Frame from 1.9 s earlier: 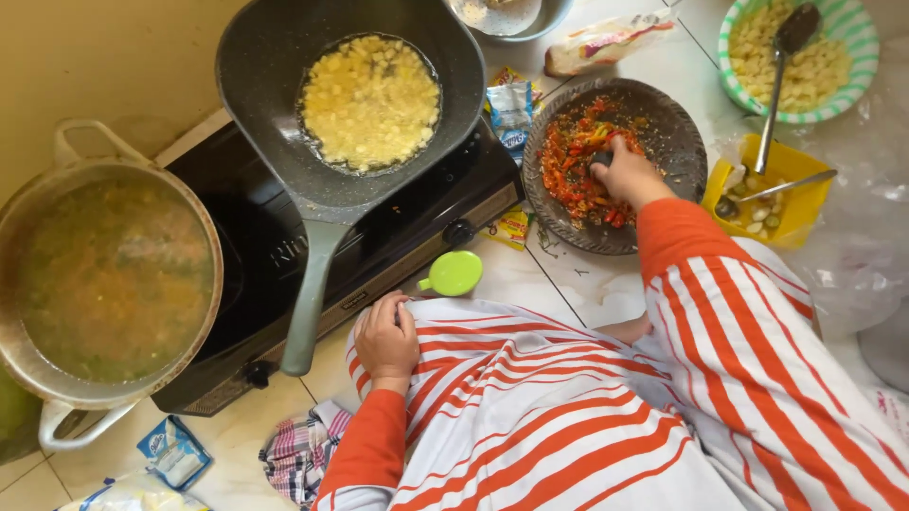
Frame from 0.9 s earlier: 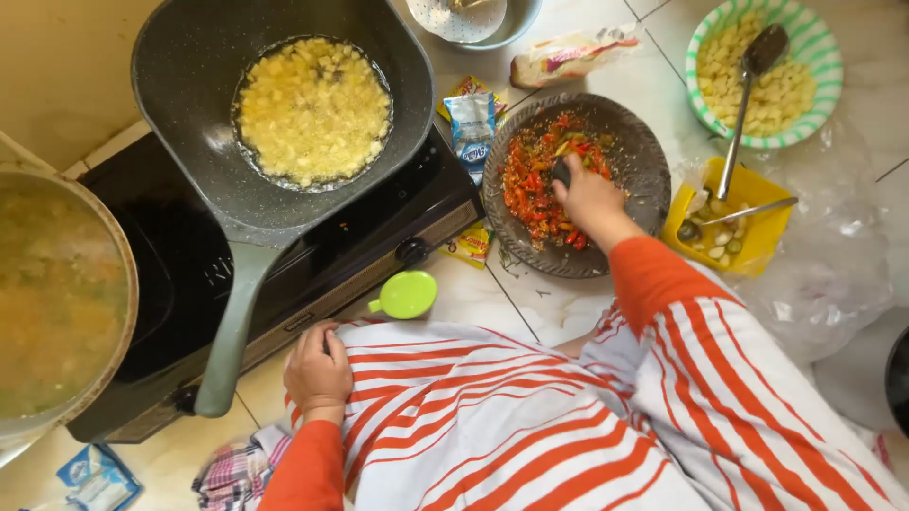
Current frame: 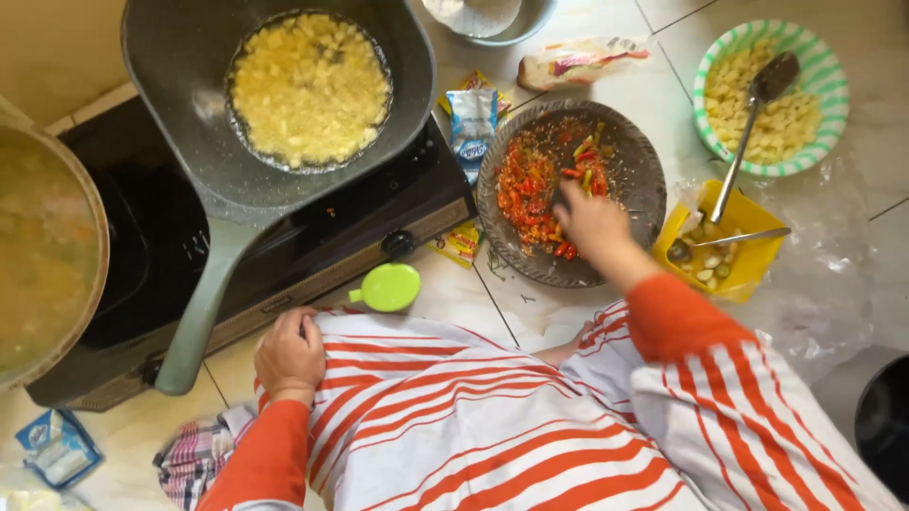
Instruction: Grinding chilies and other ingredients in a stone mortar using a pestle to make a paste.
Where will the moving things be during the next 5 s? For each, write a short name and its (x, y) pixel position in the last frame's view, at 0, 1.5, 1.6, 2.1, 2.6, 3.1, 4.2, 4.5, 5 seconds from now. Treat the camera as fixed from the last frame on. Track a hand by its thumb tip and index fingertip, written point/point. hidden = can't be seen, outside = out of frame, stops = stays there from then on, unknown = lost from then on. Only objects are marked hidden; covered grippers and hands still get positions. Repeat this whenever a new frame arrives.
dark stone pestle: (564, 196) (560, 158) (554, 179) (582, 130) (614, 133) (549, 154) (590, 270) stops
right hand: (559, 206)/(566, 184) (554, 161)/(567, 151) (549, 180)/(561, 169) (580, 129)/(587, 117) (627, 127)/(630, 122) (557, 154)/(555, 141) outside unknown

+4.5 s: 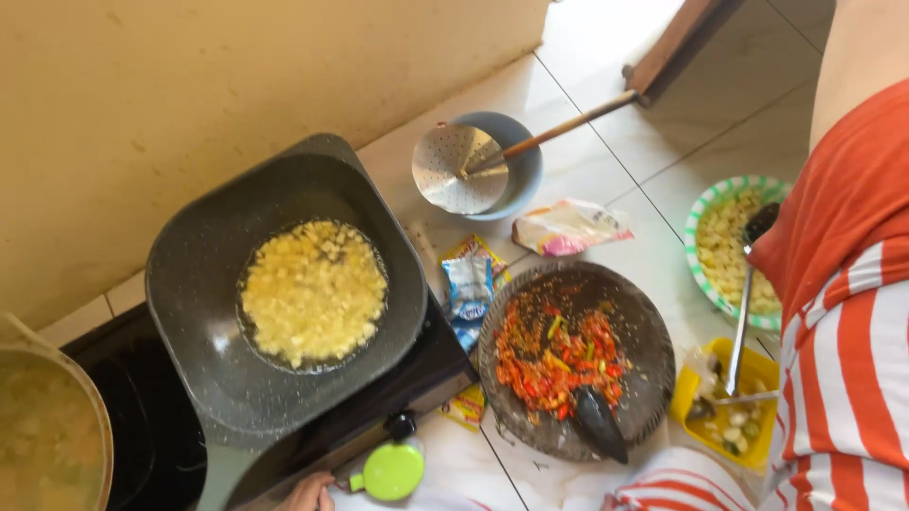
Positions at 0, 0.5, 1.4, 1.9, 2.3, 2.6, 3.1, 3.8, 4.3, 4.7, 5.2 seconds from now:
dark stone pestle: (599, 422) (599, 422) (599, 422) (602, 404) (582, 379) (574, 363) (559, 368) (548, 326) (555, 342) (557, 352) (552, 350)

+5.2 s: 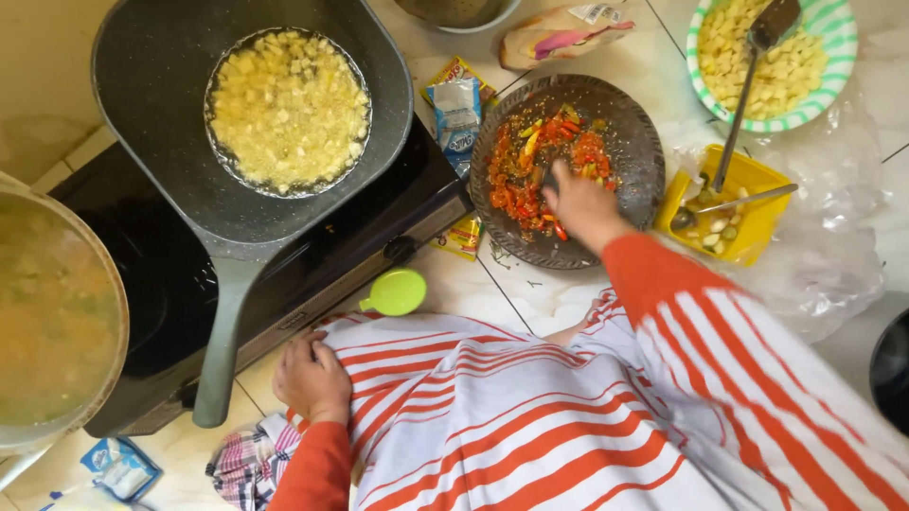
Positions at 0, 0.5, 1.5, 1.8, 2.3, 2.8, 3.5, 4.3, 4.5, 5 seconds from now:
dark stone pestle: (551, 180) (548, 184) (553, 199) (558, 140) (551, 167) (546, 178) (551, 152) (593, 121) (562, 170) (547, 192)
right hand: (548, 184)/(560, 170) (548, 193)/(562, 176) (553, 209)/(557, 186) (544, 136)/(557, 128) (550, 180)/(557, 165) (542, 193)/(555, 168) (550, 149)/(560, 138) (584, 119)/(601, 115) (562, 172)/(577, 161) (544, 196)/(559, 181)

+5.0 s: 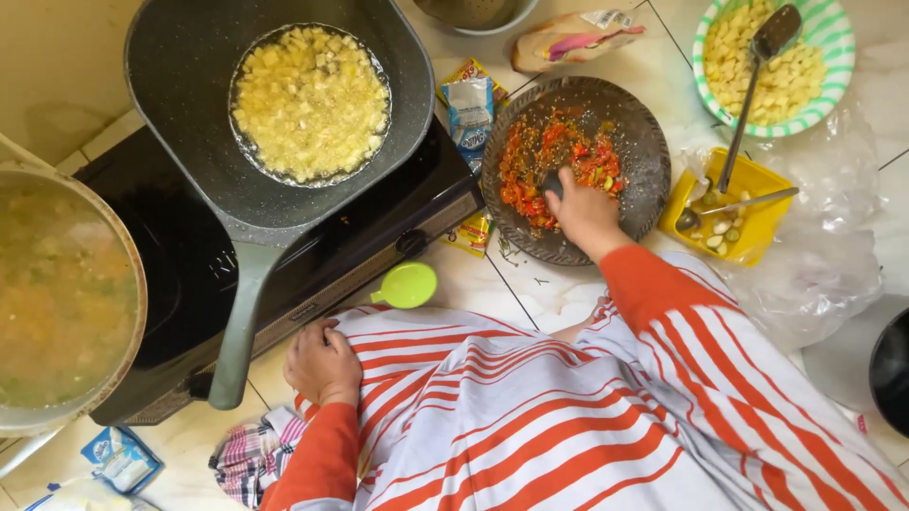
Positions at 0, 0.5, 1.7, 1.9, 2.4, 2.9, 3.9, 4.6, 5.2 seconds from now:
dark stone pestle: (554, 186) (641, 171) (585, 216) (581, 171) (566, 129) (570, 146) (562, 152) (565, 149) (586, 118)
right hand: (550, 191)/(565, 177) (632, 161)/(644, 159) (596, 234)/(589, 223) (579, 182)/(586, 161) (554, 142)/(570, 124) (558, 152)/(577, 133) (556, 167)/(572, 148) (564, 160)/(575, 139) (584, 116)/(597, 112)

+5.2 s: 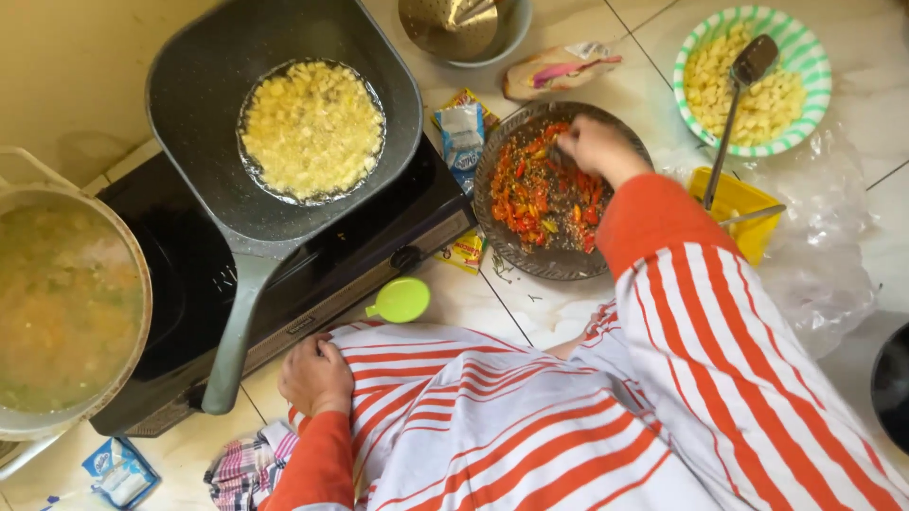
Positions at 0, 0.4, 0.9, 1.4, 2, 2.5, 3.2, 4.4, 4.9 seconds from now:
dark stone pestle: (564, 148) (568, 220) (550, 200) (547, 162) (559, 211) (575, 176) (634, 183) (702, 139) (653, 229)
left hand: (325, 346)/(331, 345) (325, 346)/(331, 344) (326, 349)/(330, 347) (325, 348)/(332, 345) (324, 348)/(330, 346) (330, 346)/(337, 342) (338, 350)/(343, 347) (388, 410)/(386, 403) (462, 434)/(454, 414)
right hand: (561, 146)/(574, 143) (563, 232)/(575, 218) (547, 214)/(554, 190) (547, 176)/(554, 153) (557, 218)/(567, 201) (567, 164)/(581, 161) (648, 167)/(649, 171) (719, 116)/(746, 93) (656, 218)/(656, 207)

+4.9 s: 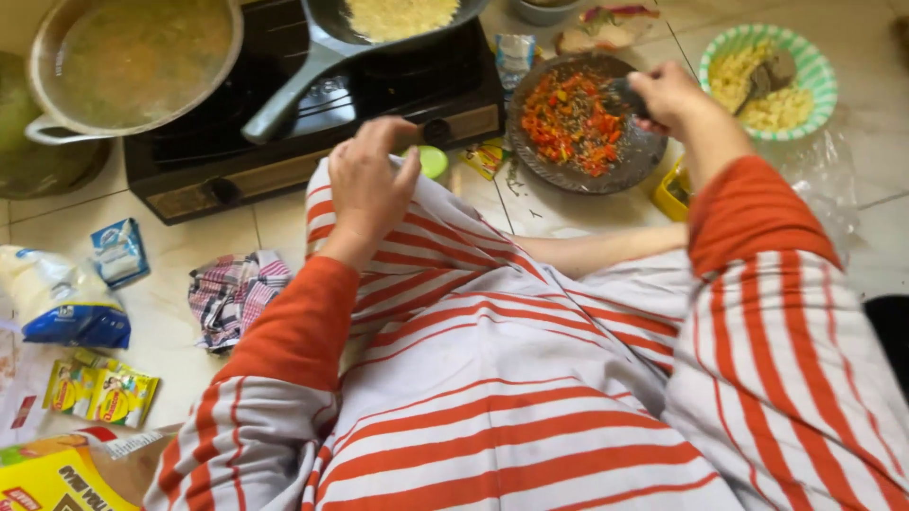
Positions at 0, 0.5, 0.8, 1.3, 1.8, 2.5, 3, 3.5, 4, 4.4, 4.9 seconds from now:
dark stone pestle: (631, 98) (546, 141) (548, 124) (525, 110) (579, 104) (552, 114) (567, 114) (563, 95) (547, 93) (561, 97) (548, 108)
left hand: (411, 152)/(410, 130) (502, 105)/(507, 91) (512, 114)/(517, 110) (502, 68)/(511, 61) (484, 72)/(494, 66) (490, 75)/(497, 70) (490, 85)/(497, 80) stops
right hand: (634, 78)/(638, 80) (545, 146)/(544, 134) (544, 143)/(545, 125) (532, 132)/(518, 105) (574, 110)/(588, 100) (549, 118)/(562, 107) (561, 117)/(576, 110) (555, 102)/(569, 95) (538, 95)/(550, 90) (556, 96)/(568, 94) (546, 123)/(557, 113)

